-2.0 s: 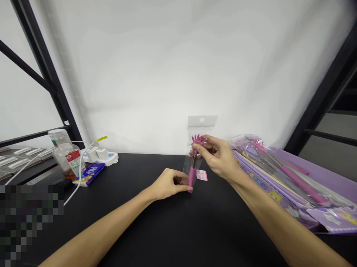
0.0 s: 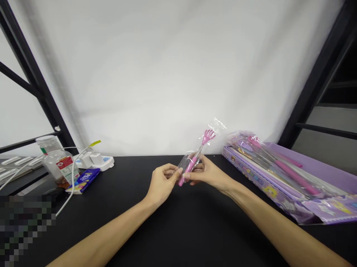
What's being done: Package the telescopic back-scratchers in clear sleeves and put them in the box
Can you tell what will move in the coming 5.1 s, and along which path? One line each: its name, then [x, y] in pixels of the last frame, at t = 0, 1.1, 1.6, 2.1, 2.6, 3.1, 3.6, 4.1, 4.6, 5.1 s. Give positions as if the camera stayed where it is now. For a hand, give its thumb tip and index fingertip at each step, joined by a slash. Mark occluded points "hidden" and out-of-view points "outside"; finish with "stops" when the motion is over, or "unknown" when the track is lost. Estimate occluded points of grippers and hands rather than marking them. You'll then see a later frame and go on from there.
pink back-scratcher in clear sleeve: [197, 156] [197, 155] [196, 152] [198, 154] [197, 149] [193, 156] [186, 195] [186, 199] [182, 209] [182, 225]
small pink label card: [200, 176] [200, 176] [200, 176] [200, 176] [200, 176] [200, 176] [200, 176] [200, 176] [199, 174] [201, 166]
left hand: [184, 169]/[182, 174] [196, 193]/[191, 176] [195, 185]/[185, 169] [193, 190]/[195, 188] [192, 177]/[182, 169] [191, 176]/[185, 176] [174, 160]/[171, 153] [172, 163]/[165, 149] [176, 173]/[168, 154] [182, 187]/[180, 161]
right hand: [185, 177]/[186, 159] [191, 164]/[187, 160] [189, 169]/[187, 153] [191, 165]/[191, 152] [190, 176]/[189, 149] [192, 189]/[186, 154] [207, 234]/[177, 191] [194, 196]/[186, 183] [194, 179]/[193, 172] [191, 169]/[191, 163]

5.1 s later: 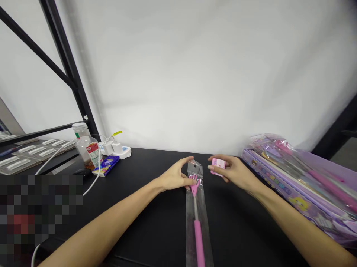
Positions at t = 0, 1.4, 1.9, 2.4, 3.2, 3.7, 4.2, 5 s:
pink back-scratcher in clear sleeve: [197, 219] [194, 223] [195, 223] [195, 225] [211, 201] [304, 168] [311, 172] [317, 170]
small pink label card: [219, 165] [207, 162] [206, 167] [205, 174] [206, 149] [254, 129] [280, 138] [284, 135]
left hand: [199, 183]/[196, 157] [202, 188]/[202, 152] [204, 187]/[202, 153] [205, 189]/[203, 153] [211, 162]/[205, 138] [265, 136]/[253, 123] [310, 180]/[304, 164] [294, 174]/[293, 158]
right hand: [209, 167]/[207, 161] [210, 161]/[212, 162] [208, 170]/[210, 161] [208, 167]/[208, 163] [213, 160]/[224, 161] [292, 158]/[290, 156] [326, 168]/[313, 163] [323, 153]/[314, 153]

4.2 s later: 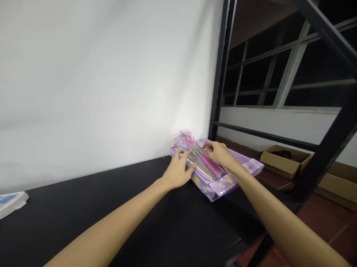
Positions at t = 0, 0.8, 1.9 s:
pink back-scratcher in clear sleeve: [202, 156] [199, 156] [195, 154]
small pink label card: [185, 136] [182, 135] [176, 132]
left hand: [195, 165]/[194, 153] [188, 163]/[188, 151] [116, 192]/[125, 184]
right hand: [207, 151]/[201, 149] [198, 143]/[196, 144] [147, 176]/[151, 184]

